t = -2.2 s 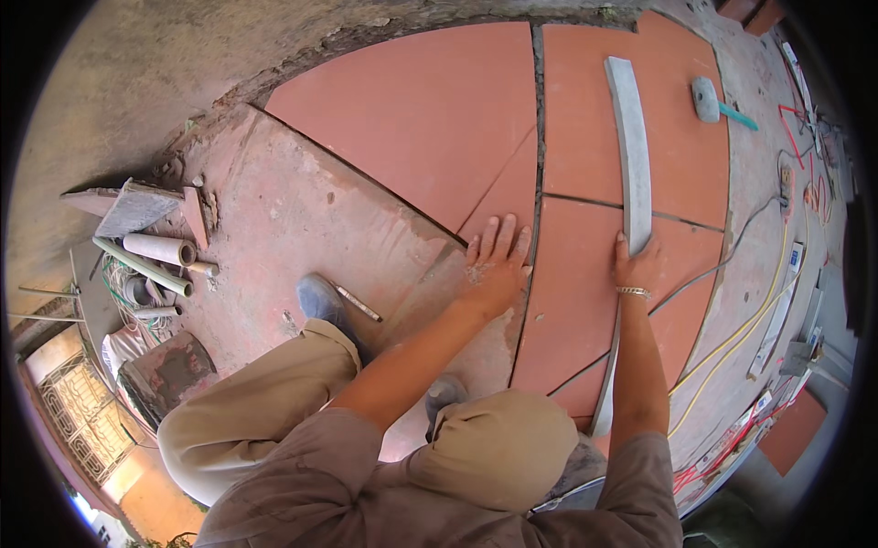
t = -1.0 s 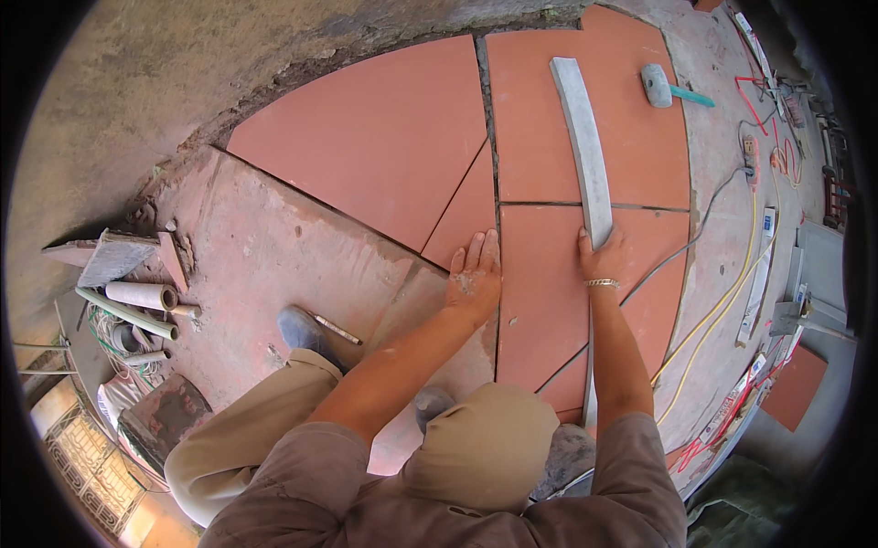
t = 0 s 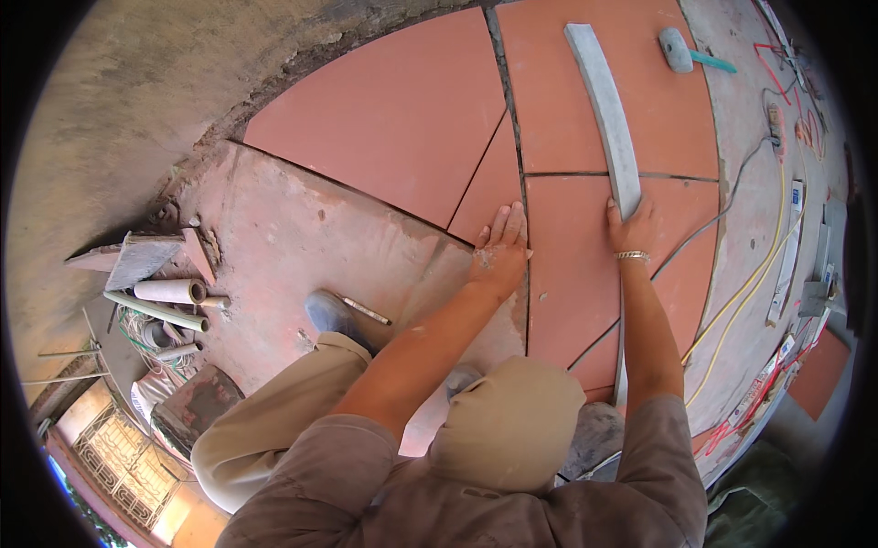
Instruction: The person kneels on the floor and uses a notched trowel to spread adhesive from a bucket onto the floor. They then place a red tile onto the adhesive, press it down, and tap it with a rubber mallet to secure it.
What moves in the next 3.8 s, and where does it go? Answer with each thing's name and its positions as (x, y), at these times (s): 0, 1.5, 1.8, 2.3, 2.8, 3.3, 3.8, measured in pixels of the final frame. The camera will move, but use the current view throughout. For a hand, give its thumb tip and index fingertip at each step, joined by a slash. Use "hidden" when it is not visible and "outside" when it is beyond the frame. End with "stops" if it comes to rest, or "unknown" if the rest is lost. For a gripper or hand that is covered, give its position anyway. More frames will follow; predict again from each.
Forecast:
small triangular red tile: (494, 188) (497, 170) (478, 172) (235, 270) (268, 299) (258, 300) (258, 300)
large angle-cut red tile: (398, 107) (398, 107) (398, 107) (398, 107) (398, 107) (376, 123) (333, 133)
left hand: (527, 254)/(519, 222) (518, 199)/(484, 164) (459, 188)/(453, 184) (234, 263)/(231, 261) (283, 268)/(271, 267) (347, 193)/(357, 200) (329, 150)/(339, 139)
right hand: (611, 202)/(643, 194) (611, 203)/(640, 194) (610, 204)/(639, 196) (610, 204)/(638, 196) (534, 195)/(570, 169) (471, 153)/(479, 155) (456, 135)/(455, 113)

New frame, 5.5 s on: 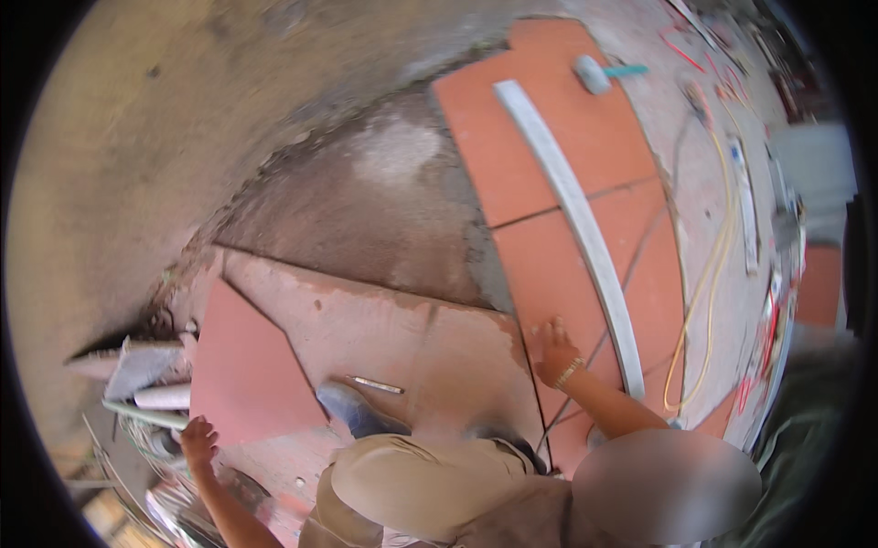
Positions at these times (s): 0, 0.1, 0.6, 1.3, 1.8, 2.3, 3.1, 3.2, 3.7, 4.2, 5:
large angle-cut red tile: (247, 370) (247, 370) (247, 370) (247, 370) (247, 370) (247, 370) (247, 370) (247, 370) (247, 370) (229, 403) (253, 385)
left hand: (199, 418)/(204, 419) (146, 375)/(144, 364) unknown
right hand: (535, 354)/(539, 323) (526, 356)/(528, 326) (521, 342)/(535, 313) (420, 490)/(423, 492) (381, 474)/(377, 473) (312, 423)/(308, 422) (642, 539)/(652, 526) (651, 512)/(669, 488) (468, 402)/(459, 357) (411, 390)/(400, 359) (382, 402)/(380, 367)

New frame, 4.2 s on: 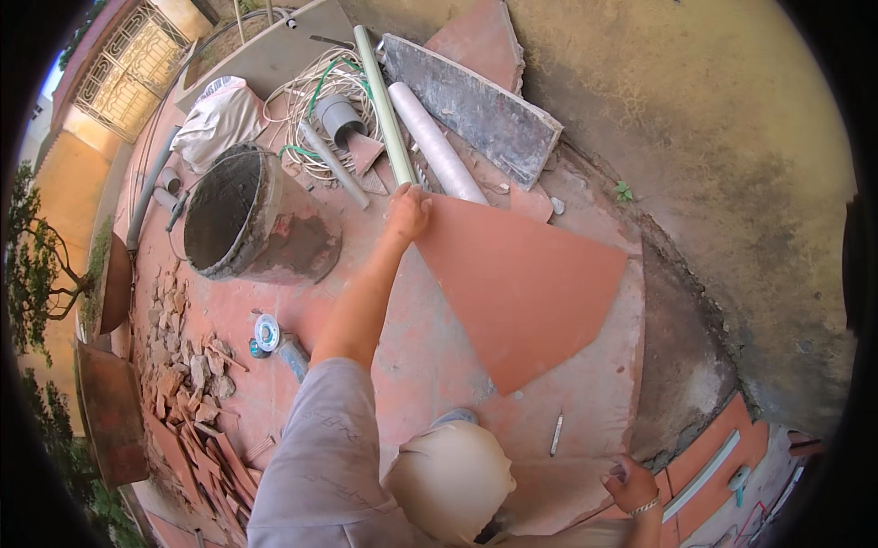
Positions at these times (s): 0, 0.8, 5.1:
large angle-cut red tile: (519, 285) (530, 302) (530, 302)
right hand: (604, 481)/(616, 461) (595, 467)/(611, 451) (576, 488)/(570, 499)

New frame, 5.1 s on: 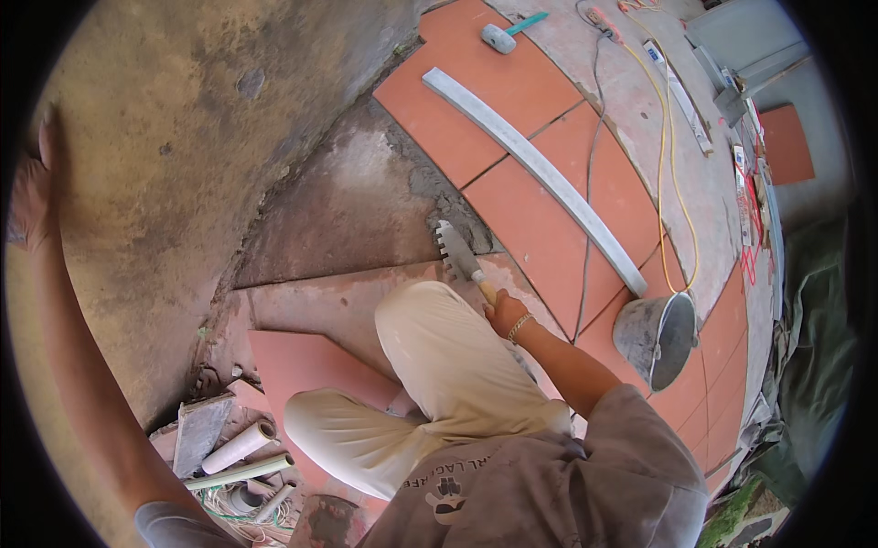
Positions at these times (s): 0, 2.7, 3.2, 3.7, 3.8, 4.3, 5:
notched trowel with wooden handle: (464, 258) (396, 205) (380, 186) (391, 184) (398, 193) (392, 160) (322, 236)
right hand: (483, 304)/(501, 300) (425, 236)/(440, 231) (411, 213)/(425, 201) (403, 213)/(417, 206) (408, 214)/(421, 206) (407, 176)/(417, 164) (398, 175)/(417, 159)

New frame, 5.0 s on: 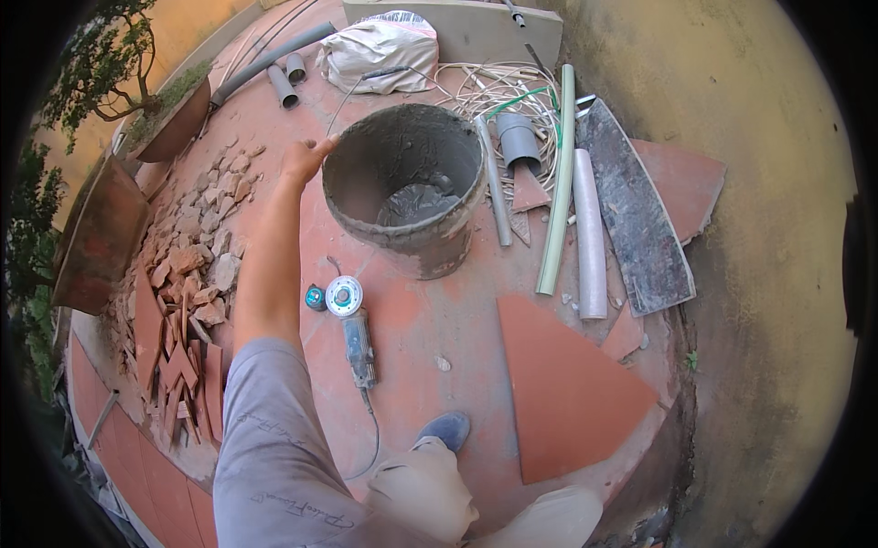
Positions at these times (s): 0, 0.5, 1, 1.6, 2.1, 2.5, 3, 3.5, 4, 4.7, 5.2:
large angle-cut red tile: (565, 390) (565, 390) (565, 390) (565, 390) (565, 390) (565, 390) (565, 390) (565, 390) (564, 397) (589, 410) (640, 315)
notched trowel with wooden handle: (648, 500) (675, 464) (518, 291) (482, 286) (494, 299) (477, 327) (485, 333) (467, 335) (442, 330) stops
white mortar-coated adhesive bucket: (406, 185) (425, 191) (474, 290) (478, 339) (484, 350) (485, 352) (486, 356) (487, 346) (437, 314) (409, 299) (405, 305)
left hand: (338, 138)/(311, 146) (349, 148)/(356, 163) (391, 333)/(381, 272) (414, 349)/(425, 273) (437, 365)/(440, 285) (443, 375)/(445, 291) (458, 388)/(450, 301) (456, 374)/(445, 293) (361, 305)/(366, 256) (325, 280)/(339, 238) (313, 286)/(325, 242)
right hand: outside (659, 507)/(665, 502) (551, 377)/(564, 362) (481, 334)/(480, 312) (510, 330)/(513, 313) (495, 366)/(490, 348) (498, 364)/(496, 353) (513, 370)/(513, 350) (587, 451)/(591, 455) (622, 456)/(627, 442) (688, 379)/(691, 361)

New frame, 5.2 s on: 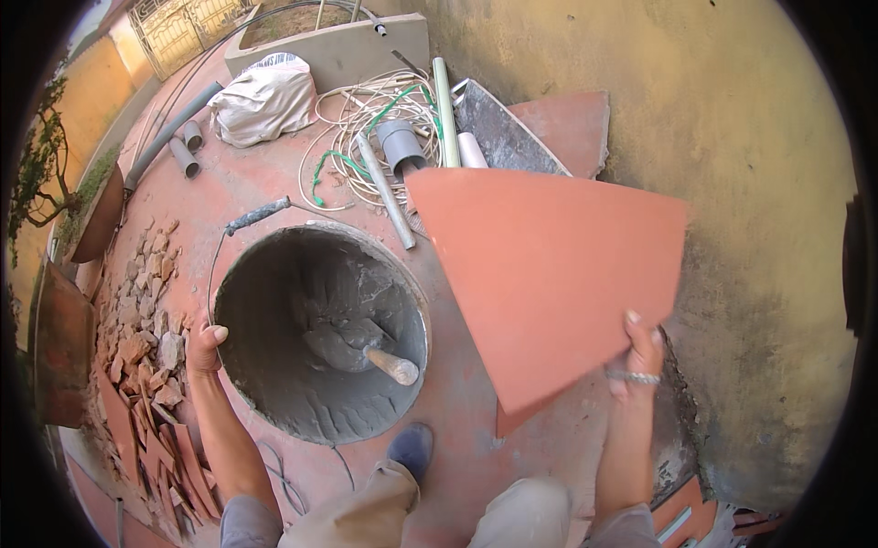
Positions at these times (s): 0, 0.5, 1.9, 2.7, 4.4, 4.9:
large angle-cut red tile: (549, 267) (454, 213) (499, 247) stops
notched trowel with wooden handle: (359, 351) (359, 351) (391, 328) (671, 409) (577, 380) (550, 375)
white mortar-coated adhesive bucket: (322, 333) (321, 333) (411, 324) (633, 406) (651, 404) (654, 399)
left hand: (221, 333)/(227, 292) (218, 338)/(218, 296) (320, 325)/(318, 291) (649, 324)/(638, 308) (641, 389)/(642, 328) (644, 384)/(647, 321)
right hand: (630, 313)/(628, 295) (488, 246)/(490, 241) (429, 373)/(427, 358) (676, 491)/(688, 478) (602, 404)/(598, 400) (576, 401)/(578, 398)

